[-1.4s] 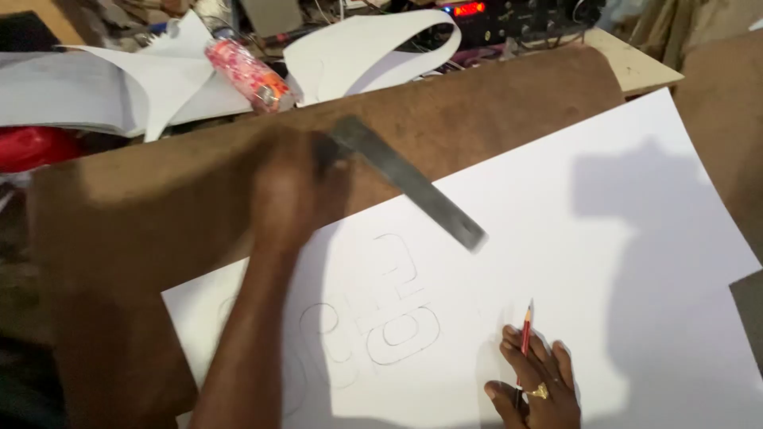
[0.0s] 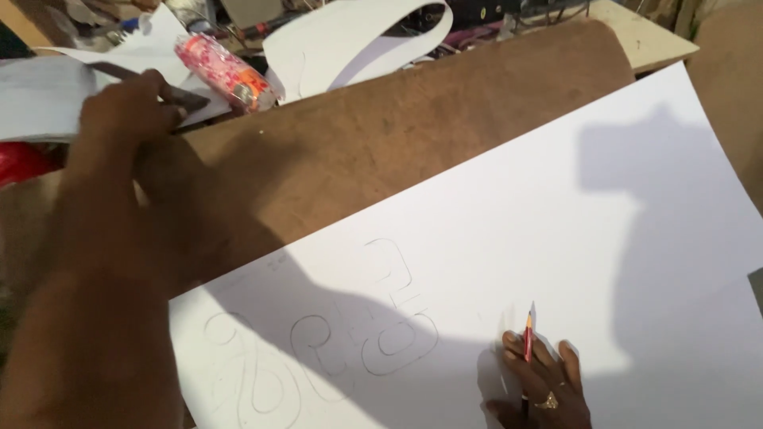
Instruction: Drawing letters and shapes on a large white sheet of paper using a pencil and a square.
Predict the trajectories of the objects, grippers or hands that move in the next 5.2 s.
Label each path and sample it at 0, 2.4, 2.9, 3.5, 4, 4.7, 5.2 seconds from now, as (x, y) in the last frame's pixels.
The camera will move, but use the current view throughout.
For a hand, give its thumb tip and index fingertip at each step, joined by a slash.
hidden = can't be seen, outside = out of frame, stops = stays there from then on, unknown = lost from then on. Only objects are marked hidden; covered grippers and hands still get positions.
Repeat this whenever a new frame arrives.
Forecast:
dark metal try square: (173, 95) (160, 125) stops
large white paper with sketched letters: (483, 304) (479, 334) (453, 337) (415, 278) (391, 286) (375, 285) (375, 285)
red and black pencil: (527, 350) hidden hidden (491, 349) (470, 335) (459, 335) (471, 332)
left hand: (178, 114)/(160, 94) (391, 328)/(362, 260) (389, 292)/(377, 251) (356, 190)/(360, 162) (357, 190)/(353, 166) (319, 222)/(299, 202) (322, 226)/(298, 209)

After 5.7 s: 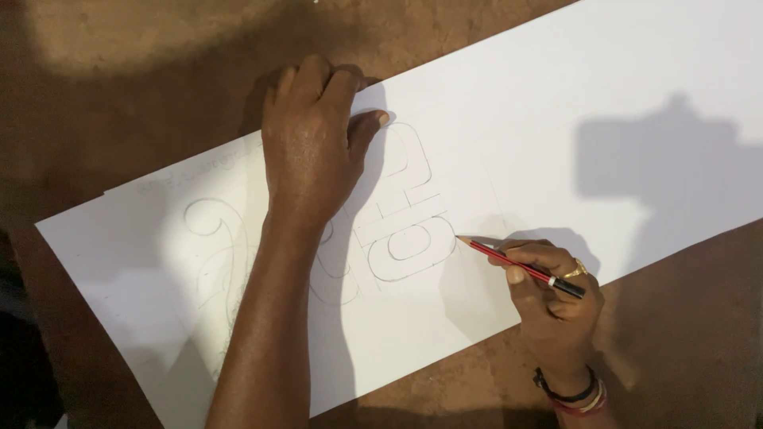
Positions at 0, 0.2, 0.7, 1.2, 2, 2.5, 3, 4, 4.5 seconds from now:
red and black pencil: (521, 266) (522, 268) (519, 265) (523, 273) (543, 278) (556, 272) (553, 203) (520, 173) (518, 174)
right hand: (513, 267)/(512, 257) (514, 268)/(513, 257) (512, 266)/(511, 255) (515, 273)/(515, 262) (536, 277)/(538, 268) (548, 273)/(549, 264) (547, 206)/(548, 194) (511, 176)/(508, 162) (512, 177)/(510, 162)

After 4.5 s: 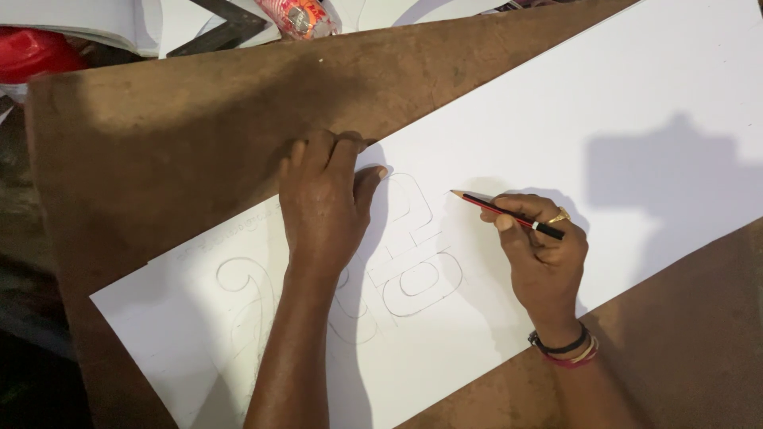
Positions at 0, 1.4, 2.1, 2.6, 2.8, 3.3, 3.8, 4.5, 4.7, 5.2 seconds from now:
red and black pencil: (508, 213) (537, 225) (547, 243) (553, 257) (556, 263) (561, 277) (562, 292) (551, 265) (526, 232) (501, 222)
right hand: (503, 217)/(499, 203) (532, 229)/(529, 216) (543, 245)/(540, 232) (548, 260)/(546, 247) (550, 264)/(548, 252) (556, 279)/(555, 265) (555, 294)/(554, 281) (544, 267)/(542, 255) (522, 234)/(519, 223) (496, 224)/(492, 213)

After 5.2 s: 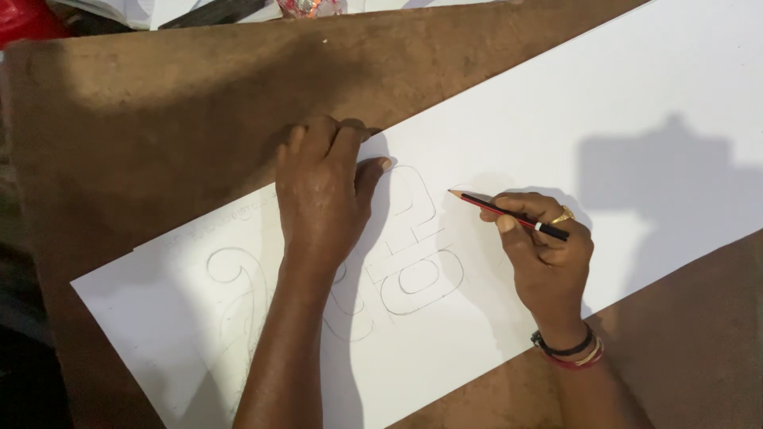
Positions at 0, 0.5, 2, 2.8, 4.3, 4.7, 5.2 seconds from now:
red and black pencil: (509, 213) (510, 214) (551, 242) (566, 269) (578, 279) (576, 285) (577, 296)
right hand: (504, 215)/(501, 204) (504, 216)/(502, 203) (546, 242)/(544, 230) (562, 271)/(561, 258) (574, 280)/(573, 269) (571, 285)/(571, 273) (573, 296)/(571, 285)

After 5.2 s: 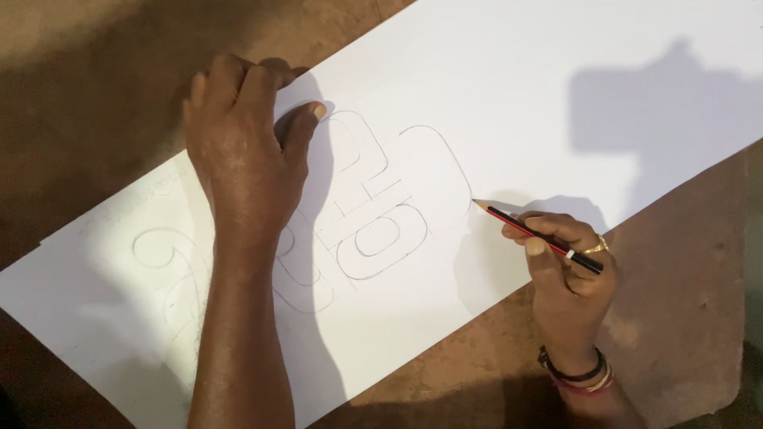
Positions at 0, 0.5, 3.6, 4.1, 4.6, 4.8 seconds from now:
large white paper with sketched letters: (408, 186) (408, 186) (408, 186) (408, 186) (366, 173) (366, 180)
red and black pencil: (538, 235) (535, 245) (405, 265) (411, 266) (457, 255) (495, 272)
right hand: (533, 236)/(531, 224) (529, 248)/(530, 235) (396, 266)/(395, 261) (402, 269)/(404, 263) (446, 258)/(445, 251) (490, 274)/(486, 267)

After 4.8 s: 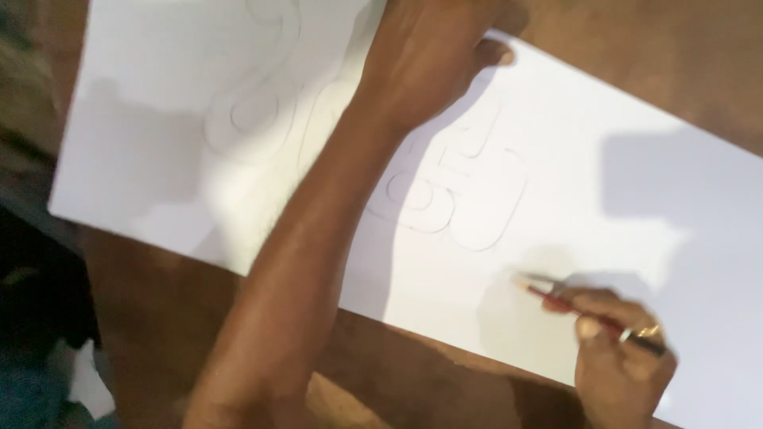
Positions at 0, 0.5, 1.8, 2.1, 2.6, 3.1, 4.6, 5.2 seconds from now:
large white paper with sketched letters: (465, 185) (516, 155) (511, 179) stops
red and black pencil: (591, 315) (612, 279) (570, 260) (569, 268) (580, 277) (603, 277) (576, 266) (566, 244)
left hand: (506, 52)/(497, 23) (470, 36)/(457, 27) (479, 57)/(459, 43) (481, 58)/(458, 43) (481, 61)/(462, 40) (477, 60)/(461, 37) (477, 65)/(459, 56) (479, 66)/(459, 57)
right hand: (585, 315)/(581, 307) (602, 281)/(603, 268) (558, 260)/(562, 246) (559, 267)/(562, 253) (568, 275)/(572, 261) (588, 273)/(593, 264) (569, 269)/(572, 258) (559, 243)/(561, 232)

